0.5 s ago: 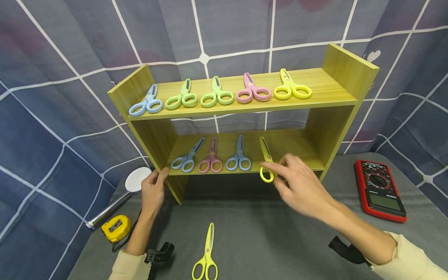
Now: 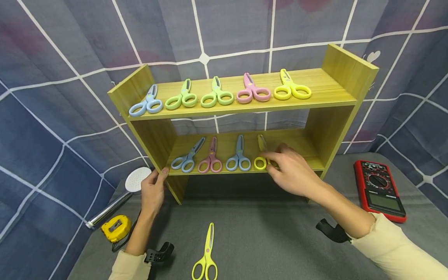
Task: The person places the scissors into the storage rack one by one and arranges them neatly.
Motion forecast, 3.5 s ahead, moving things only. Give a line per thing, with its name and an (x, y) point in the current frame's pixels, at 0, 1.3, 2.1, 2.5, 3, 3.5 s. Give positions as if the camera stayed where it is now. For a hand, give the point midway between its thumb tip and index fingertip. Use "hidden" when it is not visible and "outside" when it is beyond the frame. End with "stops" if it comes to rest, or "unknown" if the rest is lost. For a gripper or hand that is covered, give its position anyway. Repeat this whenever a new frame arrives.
yellow scissors: (208, 254) (208, 254) (213, 255) (219, 251) (264, 196) (299, 154)
right hand: (263, 161) (209, 279) outside outside (251, 219) (291, 171)

